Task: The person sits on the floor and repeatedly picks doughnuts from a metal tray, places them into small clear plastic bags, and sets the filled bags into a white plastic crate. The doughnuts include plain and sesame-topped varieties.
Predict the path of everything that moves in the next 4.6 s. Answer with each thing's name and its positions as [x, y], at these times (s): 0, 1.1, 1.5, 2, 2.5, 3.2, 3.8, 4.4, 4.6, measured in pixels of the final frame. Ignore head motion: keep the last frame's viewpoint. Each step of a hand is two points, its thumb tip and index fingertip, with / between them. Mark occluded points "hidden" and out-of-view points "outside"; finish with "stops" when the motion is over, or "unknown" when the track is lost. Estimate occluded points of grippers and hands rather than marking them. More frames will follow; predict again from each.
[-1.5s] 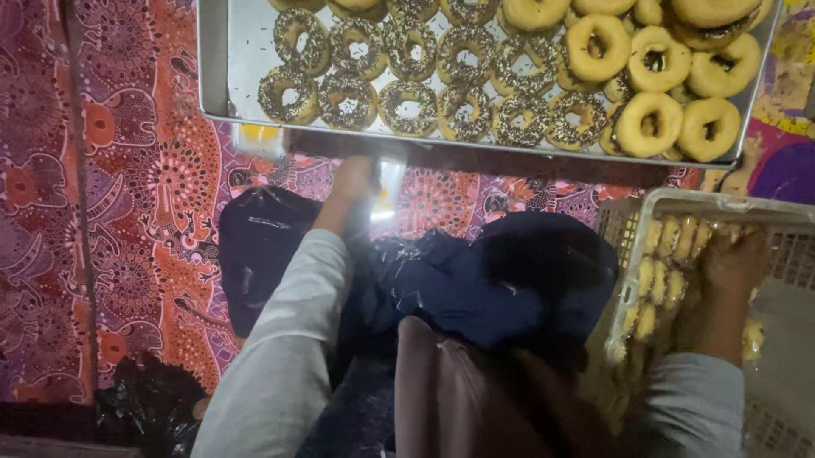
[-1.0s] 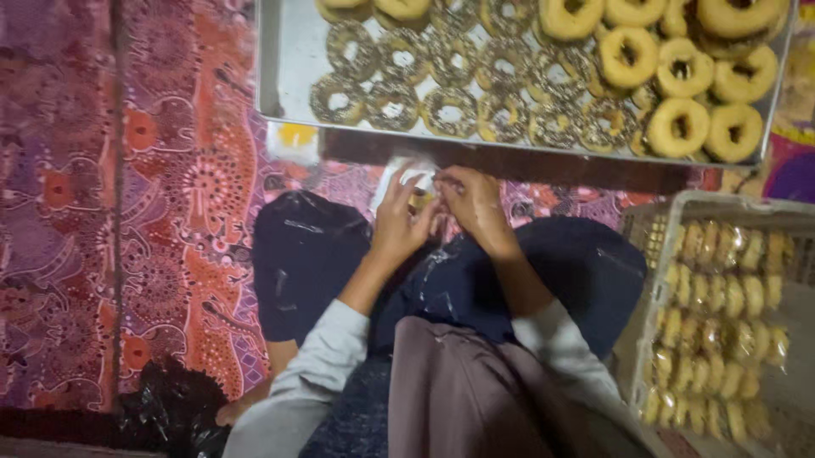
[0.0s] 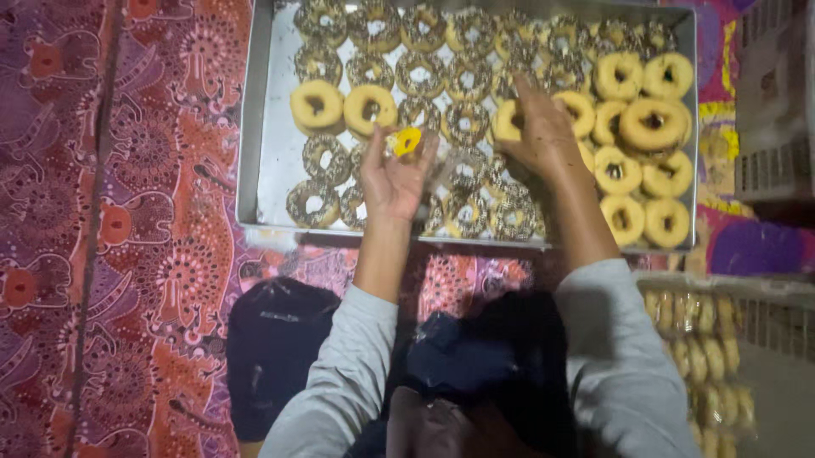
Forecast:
clear plastic bag with yellow logo: [413, 148] [421, 269] [317, 370] [302, 410] [302, 391] [298, 370] [300, 341] [455, 267] [450, 278]
chocolate sprinkle doughnut: [512, 121] [415, 312] [292, 429] [277, 454] [283, 426] [290, 383] [296, 341] [455, 267] [450, 278]
clear plastic bag with yellow logo: hidden hidden hidden hidden hidden hidden [357, 304] [378, 265] [373, 263]
left hand: [373, 129]/[389, 127] [456, 342]/[439, 325] [285, 380]/[291, 370] [282, 379]/[286, 364] [278, 375]/[284, 365] [243, 378]/[237, 362] [265, 361]/[268, 362] [378, 261]/[383, 251] [375, 270]/[358, 246]
right hand: [496, 139]/[519, 61] [434, 317]/[442, 282] [328, 379]/[327, 365] [276, 422]/[250, 418] [297, 392]/[282, 386] [299, 359]/[293, 339] [316, 338]/[327, 326] [405, 248]/[426, 250] [393, 261]/[394, 253]

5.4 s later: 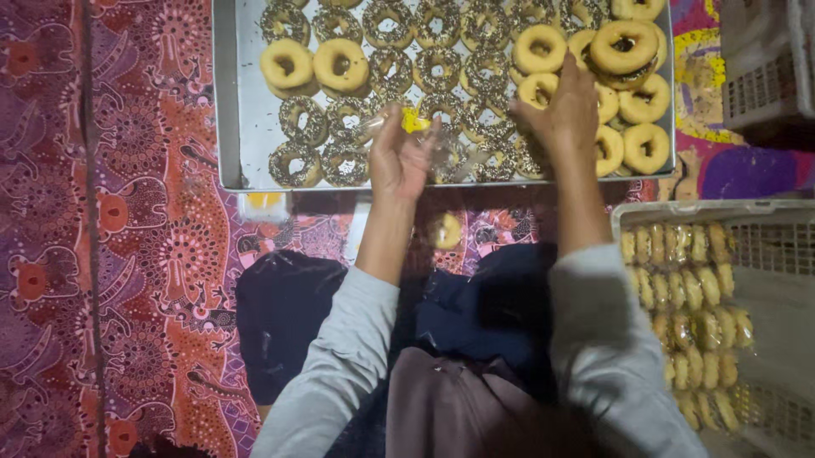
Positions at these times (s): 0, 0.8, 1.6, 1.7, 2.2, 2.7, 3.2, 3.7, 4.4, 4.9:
clear plastic bag with yellow logo: [444, 230] [444, 230] [444, 230] [444, 230] [444, 230] [444, 230] [444, 230] [456, 249] [542, 295] [608, 278]
chocolate sprinkle doughnut: [444, 230] [444, 230] [444, 230] [444, 230] [444, 230] [444, 230] [444, 230] [456, 249] [542, 295] [608, 278]
clear plastic bag with yellow logo: [415, 127] [419, 148] [282, 367] [283, 363] [312, 344] [315, 351] [344, 295] [438, 249] [539, 282] [677, 261]
chocolate sprinkle doughnut: [540, 95] [421, 150] [284, 376] [283, 371] [311, 348] [315, 355] [342, 295] [438, 250] [539, 282] [677, 261]
clear plastic bag with yellow logo: hidden hidden hidden hidden hidden hidden [367, 251] [367, 251] [367, 251] [383, 243]
left hand: [392, 111]/[397, 107] [449, 204]/[396, 180] [266, 336]/[269, 321] [275, 338]/[273, 324] [261, 352]/[242, 336] [290, 332]/[295, 330] [331, 315]/[330, 317] [444, 249]/[434, 232] [509, 341]/[520, 310] [374, 233]/[374, 229]
right hand: [515, 96]/[565, 54] [419, 180]/[442, 131] [276, 357]/[261, 347] [270, 353]/[246, 341] [322, 339]/[310, 311] [332, 309]/[318, 304] [376, 287]/[378, 272] [459, 232]/[455, 230] [561, 266]/[535, 262] [655, 252]/[669, 245]

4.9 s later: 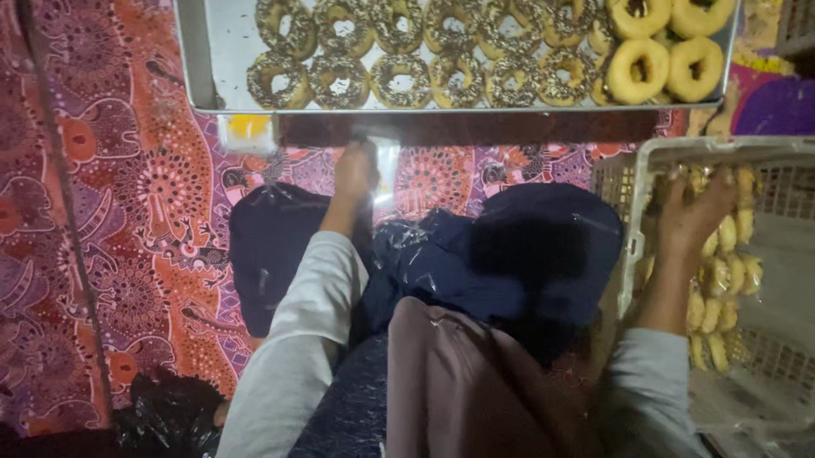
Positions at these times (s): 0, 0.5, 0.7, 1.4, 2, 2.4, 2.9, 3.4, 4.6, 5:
clear plastic bag with yellow logo: [626, 205] [705, 187] stops
chocolate sprinkle doughnut: [626, 205] [705, 187] stops
clear plastic bag with yellow logo: [698, 184] [677, 191] stops
chocolate sprinkle doughnut: [698, 184] [677, 191] stops
clear plastic bag with yellow logo: [379, 172] [380, 157] [387, 153] [474, 75] [450, 90] [449, 109] [345, 256] [297, 291] [348, 220] [435, 177]
chocolate sprinkle doughnut: [638, 70] [638, 70] [638, 70] [630, 52] [490, 121] [459, 108] [354, 256] [305, 292] [349, 218] [436, 177]
left hand: [369, 163]/[369, 157] [397, 169]/[381, 143] [387, 141]/[362, 110] [443, 48]/[447, 50] [397, 75]/[439, 40] [496, 181]/[419, 139] [337, 246]/[333, 240] [296, 266]/[297, 256] [332, 238]/[328, 240] [374, 166]/[373, 156]
right hand: [675, 175]/[692, 167] [401, 144]/[403, 135] [416, 146]/[415, 132] [591, 61]/[682, 1] [479, 157]/[519, 112] [478, 139]/[502, 100] [357, 226]/[351, 205] [283, 278]/[263, 267] [360, 209]/[367, 187] [439, 149]/[441, 143]

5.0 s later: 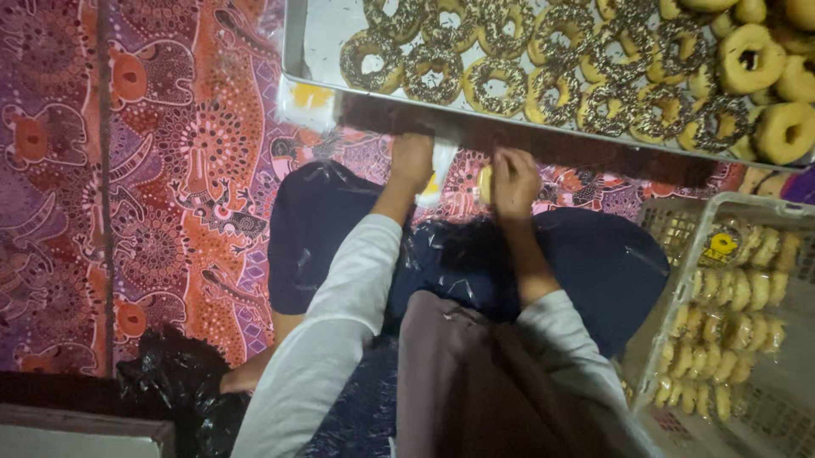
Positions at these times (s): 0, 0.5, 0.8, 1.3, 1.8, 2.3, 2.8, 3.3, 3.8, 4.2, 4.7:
clear plastic bag with yellow logo: [489, 184] [495, 189] [499, 192] [505, 196] stops
chocolate sprinkle doughnut: [489, 184] [495, 189] [499, 192] [505, 196] stops
clear plastic bag with yellow logo: [433, 172] [442, 161] [474, 111] [360, 35] [375, 56] [400, 125] [346, 270] [356, 265] [340, 260] [349, 245] [347, 255]
chocolate sprinkle doughnut: hidden hidden hidden outside [389, 81] [381, 136] [338, 291] [348, 287] [332, 275] [346, 252] [345, 266]
left hand: [424, 158]/[426, 148] [422, 144]/[417, 124] [453, 178]/[425, 142] [299, 8]/outside [303, 45]/[345, 0] [444, 205]/[432, 176] [324, 241]/[329, 236] [324, 247]/[327, 237] [315, 251]/[318, 241] [306, 232]/[320, 217] [323, 232]/[327, 230]
right hand: [500, 158]/[503, 152] [472, 181]/[482, 157] [461, 156]/[472, 118] outside [404, 128]/[423, 58] [425, 147]/[428, 92] [339, 272]/[343, 265] [409, 199]/[407, 188] [421, 195]/[417, 176] [371, 236]/[360, 222] [363, 227]/[361, 227]

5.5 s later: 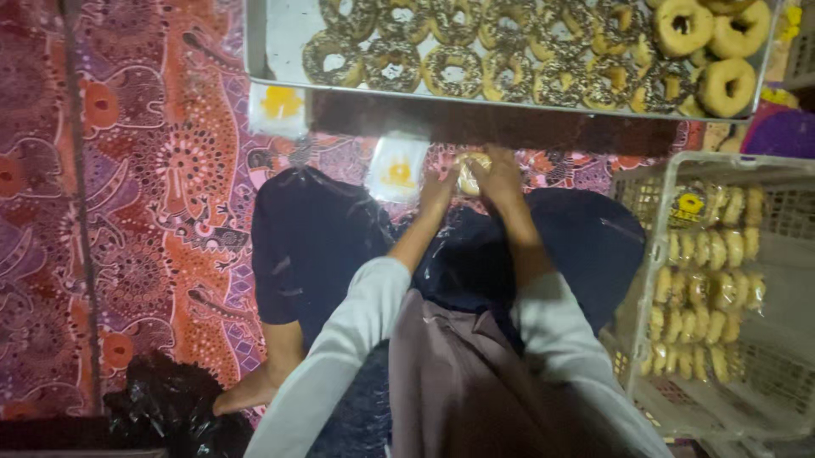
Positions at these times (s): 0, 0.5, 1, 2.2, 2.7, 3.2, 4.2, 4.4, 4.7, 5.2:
clear plastic bag with yellow logo: [472, 176] [483, 174] [698, 275] [664, 293] stops
chocolate sprinkle doughnut: [472, 176] [483, 174] [698, 275] [664, 293] stops
clear plastic bag with yellow logo: [466, 176] [468, 161] [711, 292] [648, 287] stops
chocolate sprinkle doughnut: [466, 176] [468, 161] [711, 292] [648, 287] stops
clear plastic bag with yellow logo: [397, 169] [397, 169] [388, 169] [406, 122] [241, 78] [287, 72] [303, 245] [301, 245] [282, 229] [311, 243]
chocolate sprinkle doughnut: outside outside outside outside outside [268, 88] [296, 262] [294, 257] [277, 243] [310, 252]
left hand: [455, 166]/[443, 167] [475, 174]/[449, 142] [441, 171]/[440, 166] [397, 173]/[369, 152] [166, 74]/[189, 66] [203, 76]/[222, 40] [280, 229]/[285, 219] [282, 233]/[282, 219] [250, 234]/[247, 218] [278, 240]/[284, 237]
right hand: [476, 163]/[486, 148] [519, 136]/[533, 132] [736, 276]/[712, 259] [392, 166]/[388, 124] outside [276, 118]/[289, 53] [276, 261]/[269, 248] [272, 242]/[253, 227] [347, 210]/[339, 191] [312, 218]/[310, 218]

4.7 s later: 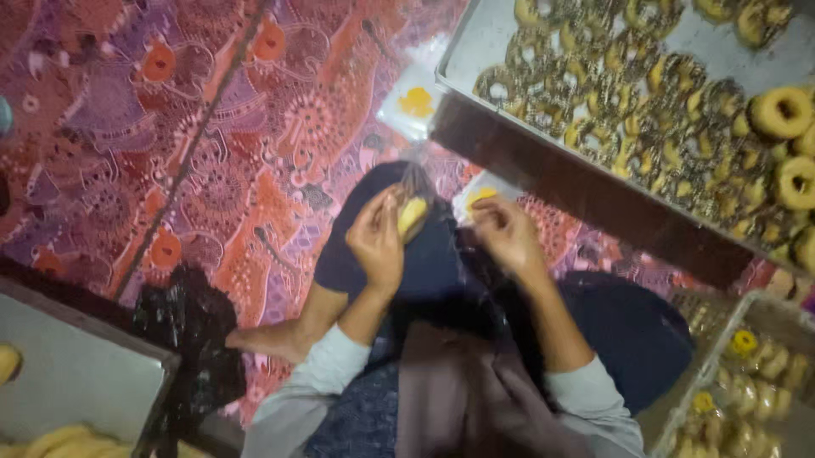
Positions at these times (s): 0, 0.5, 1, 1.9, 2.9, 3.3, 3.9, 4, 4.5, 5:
clear plastic bag with yellow logo: [411, 207] [417, 230] [481, 215] hidden [544, 205] [544, 205] [544, 205] [544, 205] [544, 205] hidden
chocolate sprinkle doughnut: [411, 216] [418, 236] [483, 214] hidden [544, 205] [544, 205] [544, 205] [544, 205] [544, 205] hidden
clear plastic bag with yellow logo: [483, 198] [483, 198] [483, 198] [515, 183] [513, 167] [514, 274] [495, 197] [495, 181] [498, 139] [546, 105]
left hand: [398, 199]/[400, 184] [396, 215]/[400, 216] [458, 219]/[458, 219] [501, 169]/[498, 152] [466, 137]/[461, 125] [527, 242]/[521, 234] [505, 188]/[502, 180] [499, 171]/[499, 164] [506, 168]/[512, 163] [494, 143]/[491, 117]
right hand: [473, 215]/[473, 197] [436, 209]/[431, 209] [482, 214]/[492, 199] [537, 201]/[546, 182] [583, 85]/[601, 63] [536, 259]/[537, 244] [514, 184]/[512, 171] [509, 167]/[509, 157] [514, 168]/[511, 141] [531, 159]/[533, 141]

